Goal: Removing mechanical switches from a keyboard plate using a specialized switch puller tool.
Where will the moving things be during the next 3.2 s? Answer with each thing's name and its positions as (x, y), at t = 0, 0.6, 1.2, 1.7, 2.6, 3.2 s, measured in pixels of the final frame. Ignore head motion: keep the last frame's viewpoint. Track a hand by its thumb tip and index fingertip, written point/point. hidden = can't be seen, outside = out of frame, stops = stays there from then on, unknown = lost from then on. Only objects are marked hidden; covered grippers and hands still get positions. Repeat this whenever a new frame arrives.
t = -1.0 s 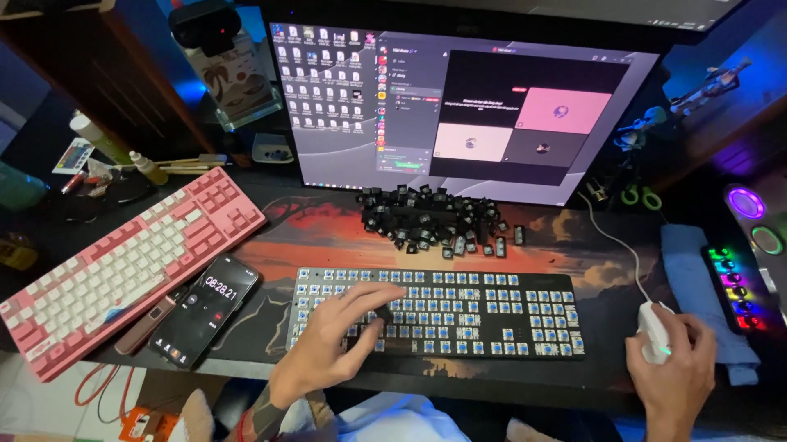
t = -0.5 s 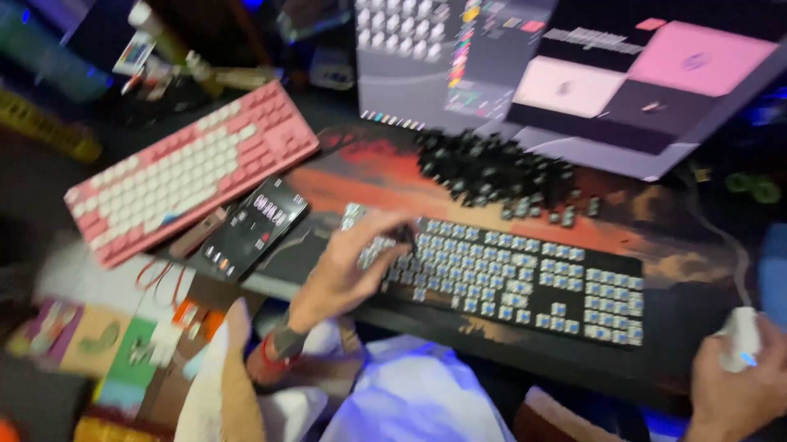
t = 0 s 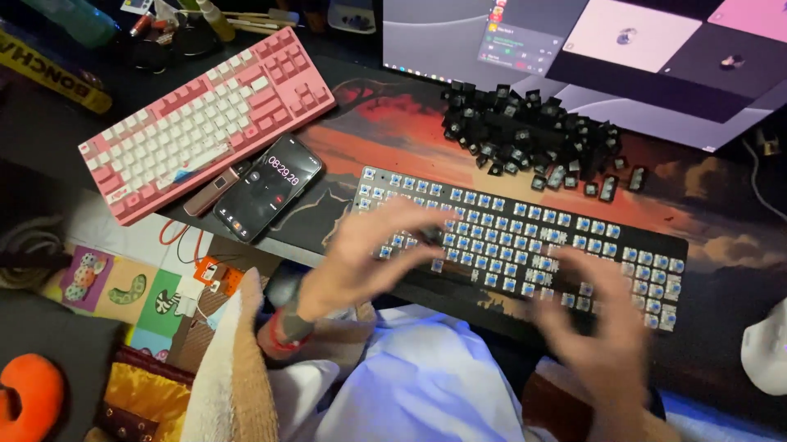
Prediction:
black keyboard with exposed blue switches: (516, 249) (508, 251) (500, 250) (512, 247) (517, 245) (538, 247)
black-handled screwdriver: (429, 236) (666, 203) (700, 217) stops
left hand: (444, 256)/(448, 216) (382, 272)/(348, 184) (382, 269)/(344, 187) (389, 264)/(358, 192) (391, 260)/(371, 196) (387, 237)/(375, 189)
right hand: (543, 296)/(553, 254) (676, 217)/(669, 194) (679, 295)/(707, 270) (666, 309)/(708, 294) (685, 318)/(719, 329) (666, 339)/(746, 308)

